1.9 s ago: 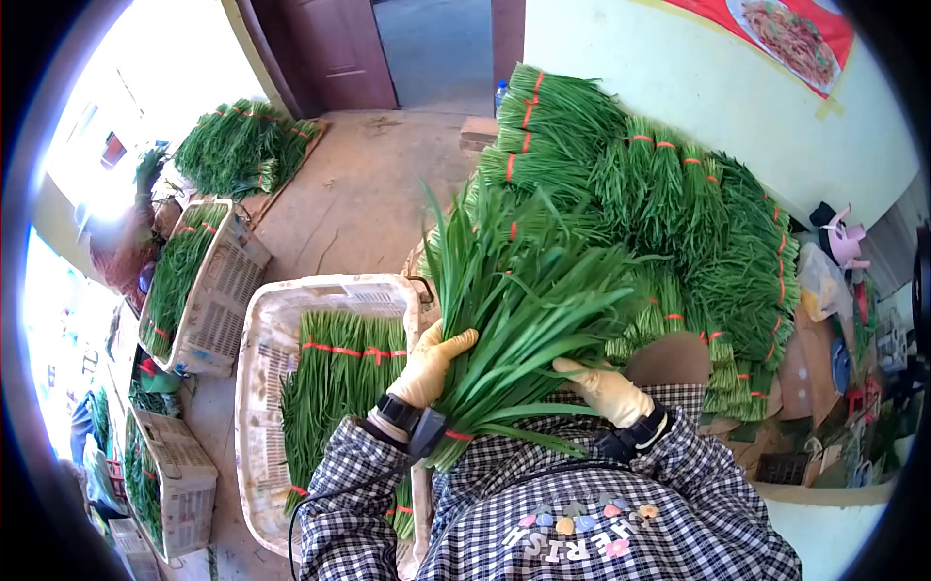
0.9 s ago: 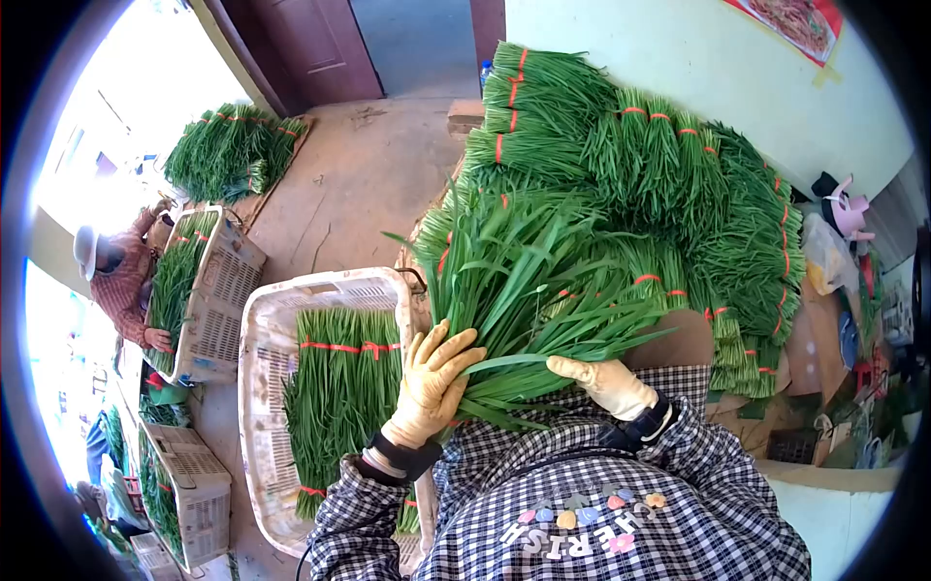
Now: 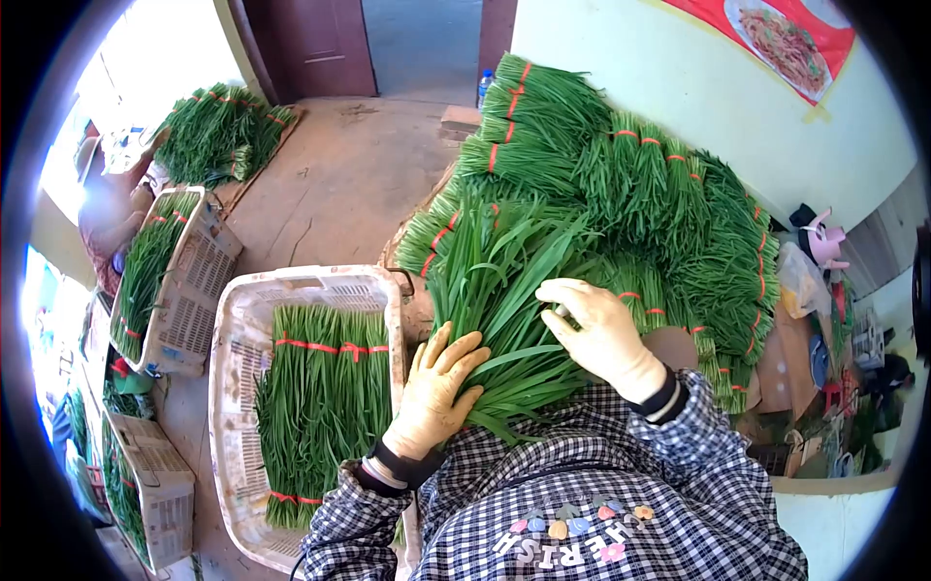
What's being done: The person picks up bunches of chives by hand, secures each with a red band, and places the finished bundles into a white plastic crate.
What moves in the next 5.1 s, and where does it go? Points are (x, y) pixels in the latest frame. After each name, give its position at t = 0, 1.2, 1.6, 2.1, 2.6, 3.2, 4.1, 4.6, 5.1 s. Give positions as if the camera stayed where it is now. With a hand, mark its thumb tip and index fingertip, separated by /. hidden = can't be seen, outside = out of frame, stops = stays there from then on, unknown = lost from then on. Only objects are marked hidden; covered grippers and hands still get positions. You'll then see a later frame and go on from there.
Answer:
chive bundle with red band: (502, 320) (489, 320) (492, 310) (503, 315) (507, 330) (501, 319) (499, 327) (502, 346) (491, 365)
single chive leaf: (521, 353) (492, 362) (473, 365) (449, 440) hidden hidden hidden hidden hidden
left hand: (474, 388)/(486, 347) (453, 389)/(471, 345) (453, 390)/(466, 346) (454, 383)/(447, 320) (472, 379)/(448, 302) (474, 328)/(474, 310) (463, 340)/(463, 308) (437, 437)/(422, 370) (433, 432)/(434, 388)
right hand: (546, 310)/(545, 293) (513, 372)/(508, 352) (473, 379)/(494, 364) (446, 428)/(449, 418) (713, 409)/(713, 414) (683, 392)/(682, 364) (592, 349)/(579, 334) (615, 325)/(608, 318) (485, 432)/(424, 420)

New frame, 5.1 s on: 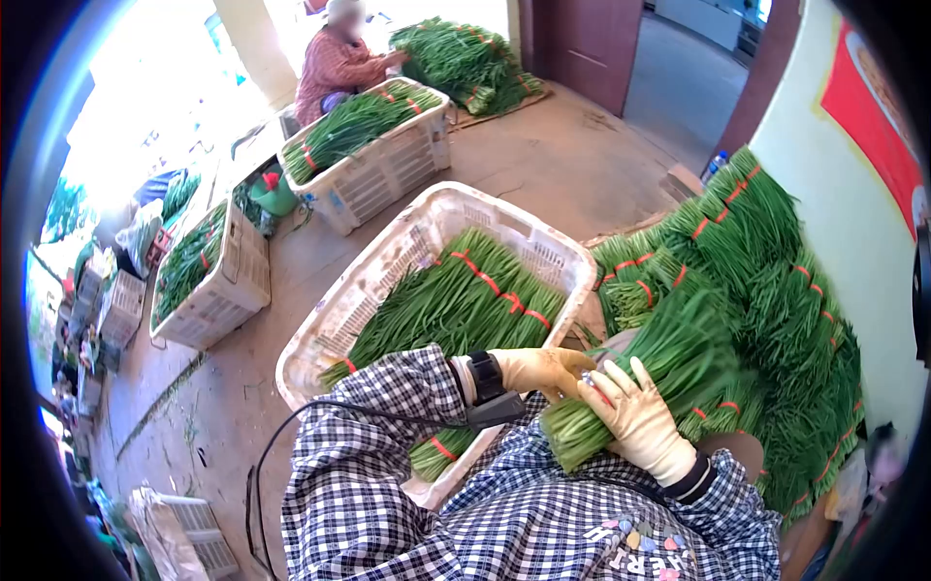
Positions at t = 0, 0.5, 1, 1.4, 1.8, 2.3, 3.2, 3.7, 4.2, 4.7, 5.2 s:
chive bundle with red band: (652, 370) (638, 326) (367, 282) (371, 297) (399, 270) (427, 265) (425, 269) (422, 276) stops
left hand: (587, 390)/(594, 363) (639, 387)/(618, 240) (354, 282)/(367, 228) (365, 295)/(347, 258) (399, 277)/(380, 240) (434, 273)/(413, 238) (441, 288)/(422, 256) (440, 287)/(420, 254) (427, 271)/(418, 254) (427, 271)/(418, 253) (443, 276)/(426, 239)
right hand: (608, 421)/(582, 378) (699, 295)/(724, 206) (471, 263)/(479, 230) (465, 293)/(463, 264) (453, 269)/(440, 257) (459, 273)/(455, 270) (470, 230)/(467, 220) (465, 228)/(469, 224) (468, 227)/(469, 226) (613, 203)/(618, 200) (721, 519)/(722, 514)

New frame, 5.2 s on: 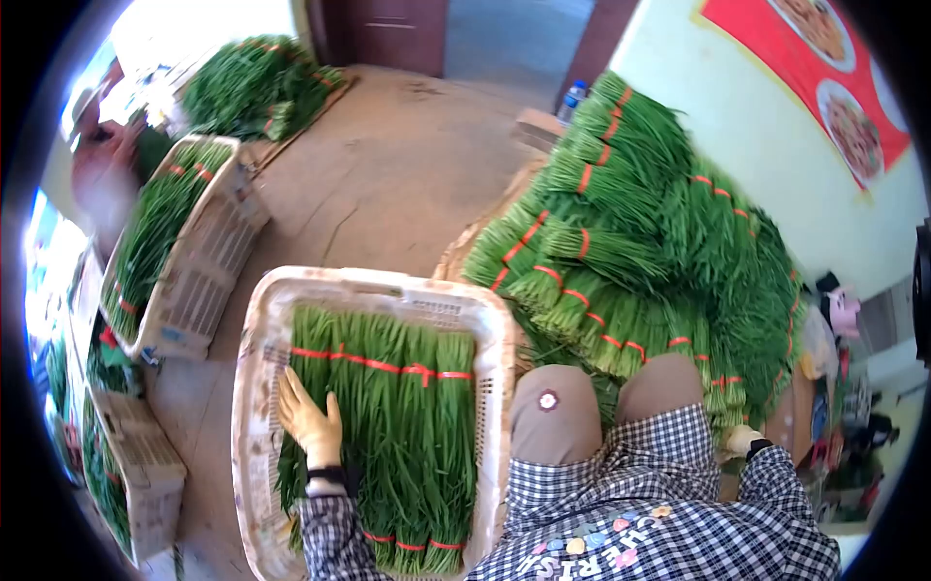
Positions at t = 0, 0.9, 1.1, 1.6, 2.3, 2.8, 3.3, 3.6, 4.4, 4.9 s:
chive bundle with red band: (611, 253) (611, 253) (598, 250) (653, 266) hidden hidden (657, 340) (653, 343) (647, 345) (676, 321)
single chive leaf: hidden hidden hidden hidden hidden hidden hidden (727, 428) (800, 430) hidden
left hand: (328, 393)/(285, 365) (432, 462)/(412, 427) (442, 457)/(423, 425) (577, 365)/(569, 329) unknown
right hand: (725, 447)/(722, 441) (584, 254)/(580, 210) (580, 255)/(571, 214) (662, 290)/(673, 235) (745, 431)/(761, 389) (796, 434)/(785, 430) (755, 444)/(764, 433) (728, 437)/(734, 421) (847, 435)/(849, 427) (758, 452)/(766, 420)

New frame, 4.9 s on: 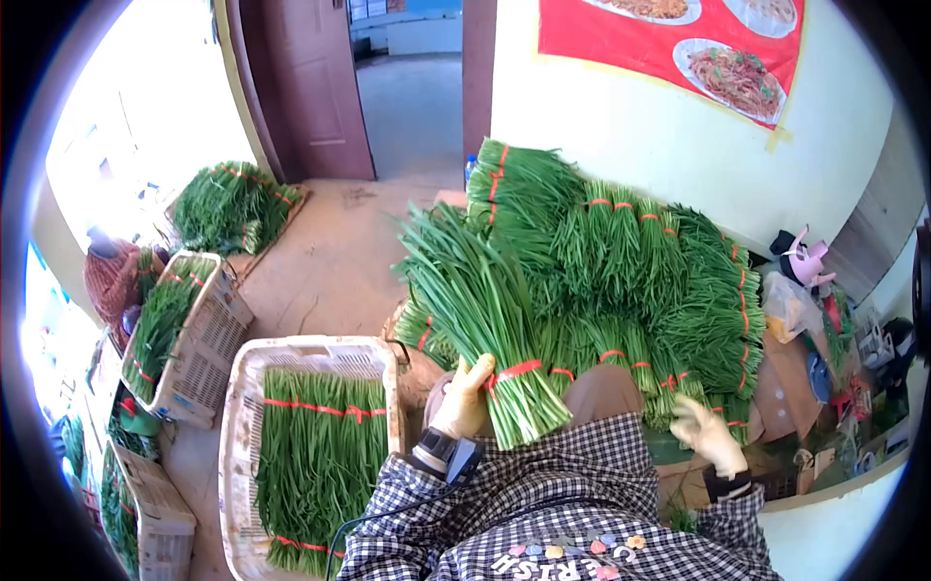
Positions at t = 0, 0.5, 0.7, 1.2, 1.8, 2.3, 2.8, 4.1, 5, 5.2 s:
chive bundle with red band: (483, 320) (478, 372) (488, 382) (513, 377) (525, 391) (522, 395) (405, 429) (378, 510) hidden hidden
left hand: (487, 355)/(488, 340) (453, 438)/(418, 344) (454, 395)/(441, 358) (470, 387)/(471, 370) (488, 398)/(484, 376) (482, 409)/(457, 362) (415, 474)/(370, 395) (407, 560)/(361, 533) (549, 422)/(563, 397) (548, 420)/(558, 397)
right hand: (670, 429)/(677, 395) (492, 377)/(481, 348) (505, 405)/(495, 383) (542, 420)/(528, 406) (564, 428)/(547, 407) (557, 417)/(543, 400) (539, 382)/(510, 374) (507, 395)/(492, 394) (695, 371)/(704, 363) (637, 360)/(642, 355)

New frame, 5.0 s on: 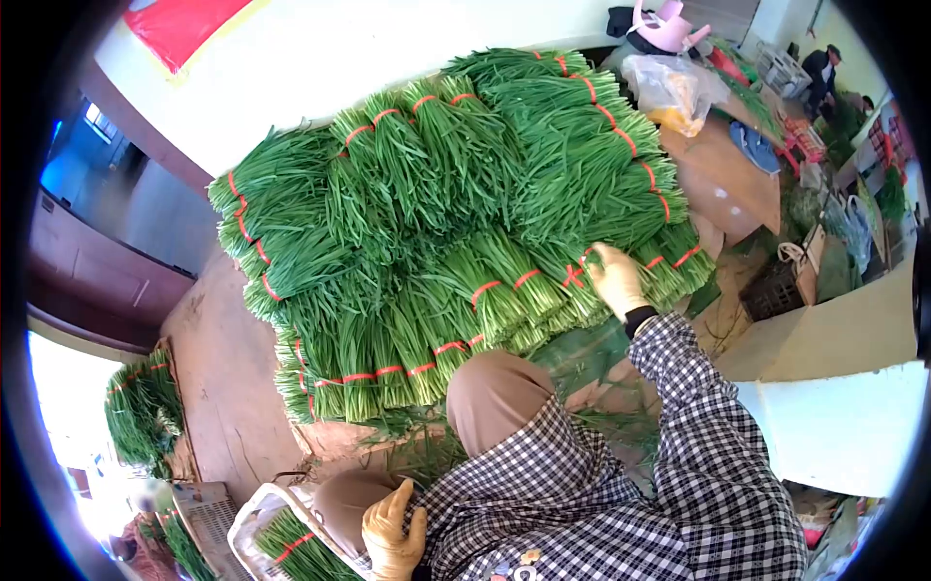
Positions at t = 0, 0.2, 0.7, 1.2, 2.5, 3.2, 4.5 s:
chive bundle with red band: (473, 276) (473, 276) (470, 282) (482, 287) (313, 455) (299, 457) (328, 473)
left hand: (418, 509)/(408, 480) (419, 500)/(409, 473) (415, 499)/(403, 475) (398, 500)/(387, 476) (289, 461)/(300, 436) (292, 466)/(296, 441) (288, 477)/(298, 447)
right hand: (590, 261)/(596, 243) (506, 295)/(510, 279) (486, 303)/(493, 266) (526, 307)/(519, 300) (379, 538)/(358, 543) (354, 487)/(366, 480) (293, 551)/(261, 529)

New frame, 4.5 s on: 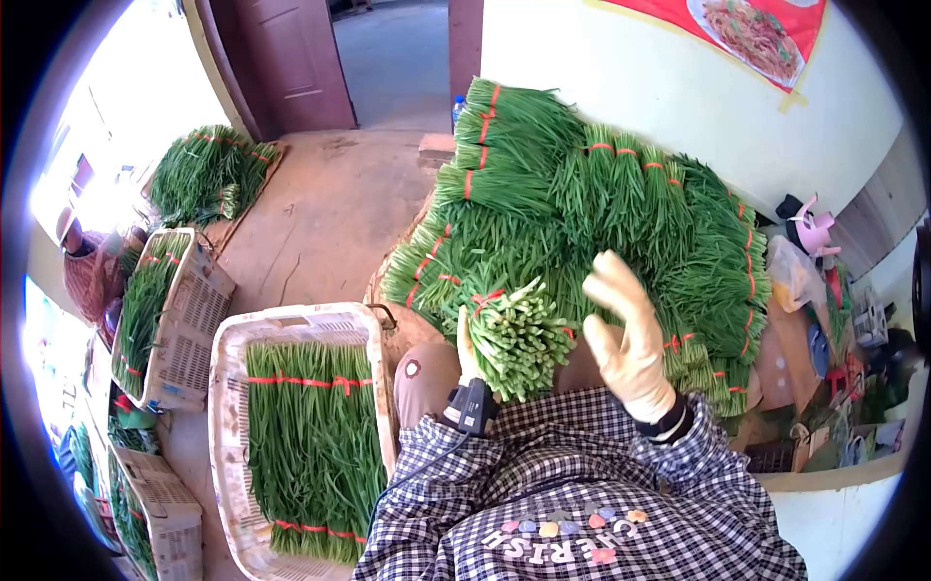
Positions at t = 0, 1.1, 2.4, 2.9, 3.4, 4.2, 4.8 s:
chive bundle with red band: (509, 322) (507, 318) (501, 316) (487, 287) (516, 234) (531, 363) (530, 393)
left hand: (463, 300)/(516, 284) (471, 320)/(507, 301) (464, 301)/(511, 292) (470, 300)/(505, 287) (518, 285)/(513, 248) (496, 452)/(471, 361) (468, 475)/(435, 374)
right hand: (588, 317)/(592, 280) (545, 365)/(517, 299) (544, 377)/(555, 374) (590, 319)/(599, 302) (547, 302)/(556, 226) (566, 354)/(525, 344) (551, 361)/(518, 345)

